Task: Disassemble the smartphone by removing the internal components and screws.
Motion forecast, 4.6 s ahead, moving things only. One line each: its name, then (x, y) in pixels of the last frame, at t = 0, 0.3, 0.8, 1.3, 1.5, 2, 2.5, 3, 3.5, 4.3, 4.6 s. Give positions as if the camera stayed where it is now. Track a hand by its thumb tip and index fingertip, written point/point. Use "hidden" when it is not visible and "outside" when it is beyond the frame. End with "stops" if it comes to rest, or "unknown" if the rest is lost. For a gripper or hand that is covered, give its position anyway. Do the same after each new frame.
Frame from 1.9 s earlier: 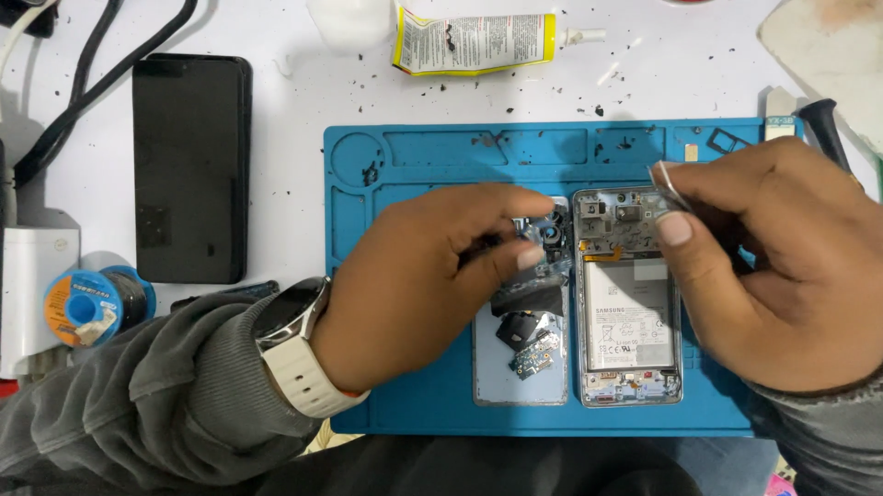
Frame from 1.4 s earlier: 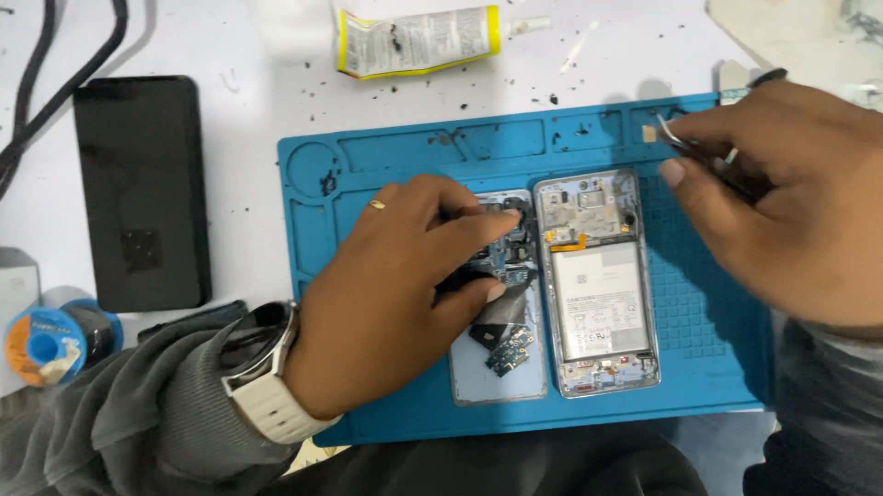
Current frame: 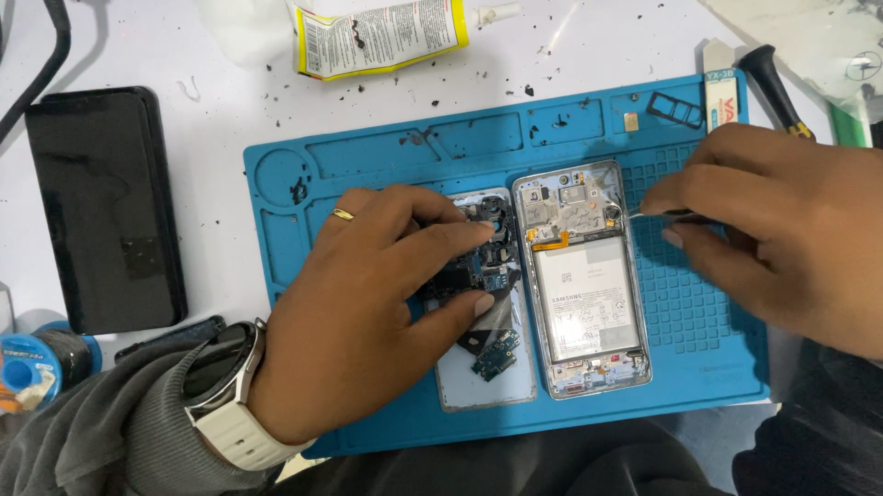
curved metal tweezers: (676, 215) (671, 208) (645, 196) (627, 197) (622, 196) (618, 199) (629, 193) (639, 190) (633, 218) (522, 275) (600, 153)
phone motherboard with cameras: (477, 254) (476, 253) (473, 252) (463, 241) stops
left hand: (479, 302)/(483, 227) (479, 303)/(484, 228) (492, 312)/(493, 232) (503, 426)/(562, 328) (501, 429)/(562, 335) (503, 414)/(552, 334) (504, 409)/(552, 333) (504, 411)/(553, 332) (500, 409)/(549, 332) (471, 286)/(477, 305) (458, 294)/(461, 303)
right hand: (682, 235)/(648, 203) (673, 223)/(653, 190) (667, 202)/(647, 178) (682, 180)/(639, 183) (682, 171)/(632, 185) (669, 197)/(625, 196) (675, 208)/(631, 206) (679, 213)/(637, 204) (686, 199)/(648, 210) (588, 297)/(539, 273) (639, 182)/(615, 131)

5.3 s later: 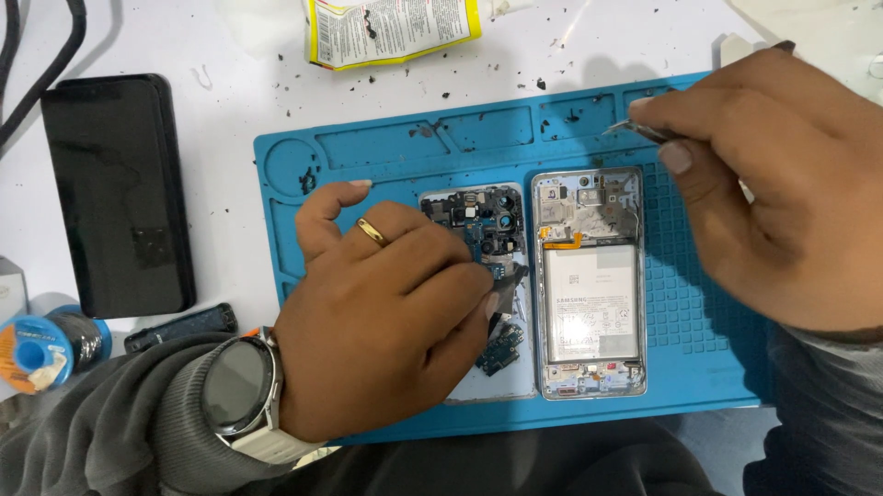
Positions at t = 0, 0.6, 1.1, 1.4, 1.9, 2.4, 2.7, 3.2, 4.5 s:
curved metal tweezers: (651, 134) (667, 203) (668, 175) (623, 143) (605, 18) (708, 138) (765, 204) (521, 93) (648, 121)
opened smartphone with battery and screen: (589, 282) (588, 282) (598, 296) (581, 301) stops
phone motherboard with cameras: (476, 229) (476, 230) (482, 232) (469, 239) stops
yellow and white glue tube: (395, 29) (395, 29) (395, 29) (395, 29) outside hidden hidden hidden hidden
left hand: (481, 296)/(472, 305) (505, 358)/(491, 218) (501, 361)/(495, 216) (503, 366)/(487, 218) (495, 316)/(469, 221) (502, 393)/(529, 259) (502, 392)/(524, 259) (499, 383)/(513, 259) (498, 354)/(470, 176)
right hand: (679, 145)/(646, 101) (625, 235)/(633, 153) (646, 188)/(652, 184) (584, 144)/(595, 86) (559, 33)/outside unknown

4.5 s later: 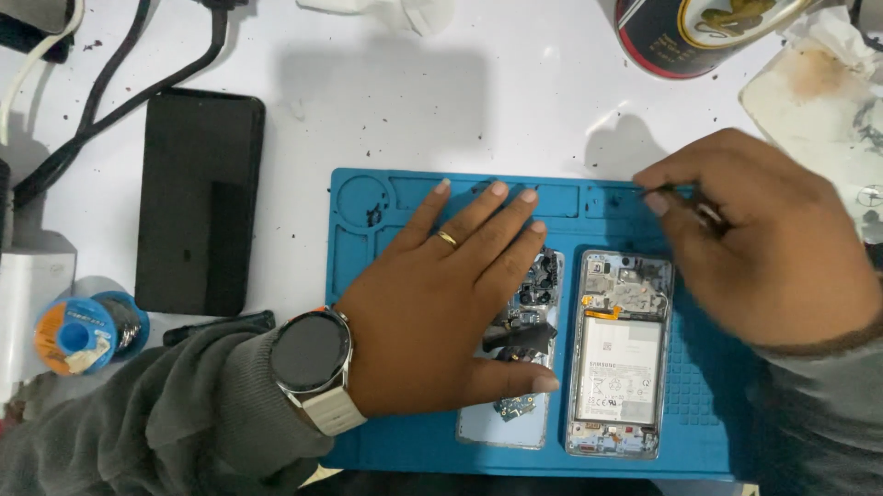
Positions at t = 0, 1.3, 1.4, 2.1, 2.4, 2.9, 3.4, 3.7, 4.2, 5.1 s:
curved metal tweezers: (697, 204) (651, 366) (657, 362) (681, 346) (617, 329) (529, 309) (547, 313) (590, 378) (603, 326) (576, 290)
opened smartphone with battery and screen: (620, 354) (626, 335) (624, 332) (609, 334) (575, 344) (515, 340) (499, 341) (493, 343) (497, 348) (498, 340)
phone motherboard with cameras: (533, 287) (533, 287) (533, 287) (486, 270) (492, 267) (466, 273) (460, 264) (444, 266) (459, 244) (456, 234)
left hand: (552, 388)/(542, 225) (538, 362)/(547, 239) (539, 361)/(548, 237) (440, 322)/(451, 248) (437, 310)/(461, 251) (441, 316)/(462, 252) (444, 315)/(454, 244) (443, 378)/(413, 282) (443, 361)/(417, 283) (439, 352)/(418, 298)
right hand: (669, 203)/(649, 182) (585, 375)/(682, 308) (588, 376)/(681, 316) (637, 341)/(669, 308) (576, 358)/(601, 316) (463, 367)/(523, 287) (480, 358)/(543, 259) (537, 397)/(580, 284) (546, 340)/(532, 293) (526, 302)/(523, 280)

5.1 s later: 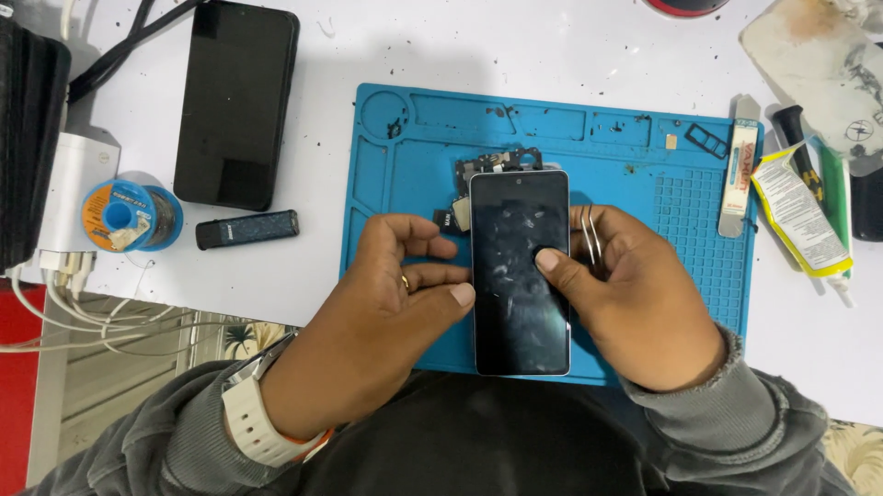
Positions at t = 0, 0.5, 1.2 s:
curved metal tweezers: (593, 242) (610, 222) (654, 180)
opened smartphone with battery and screen: (520, 273) (533, 244) (521, 70)
phone motherboard with cameras: (483, 176) (502, 142) outside
left hand: (462, 284)/(442, 242) (519, 259)/(459, 160) (498, 72)/outside
right hand: (544, 253)/(541, 233) (561, 227)/(557, 218) (624, 177)/(608, 156)

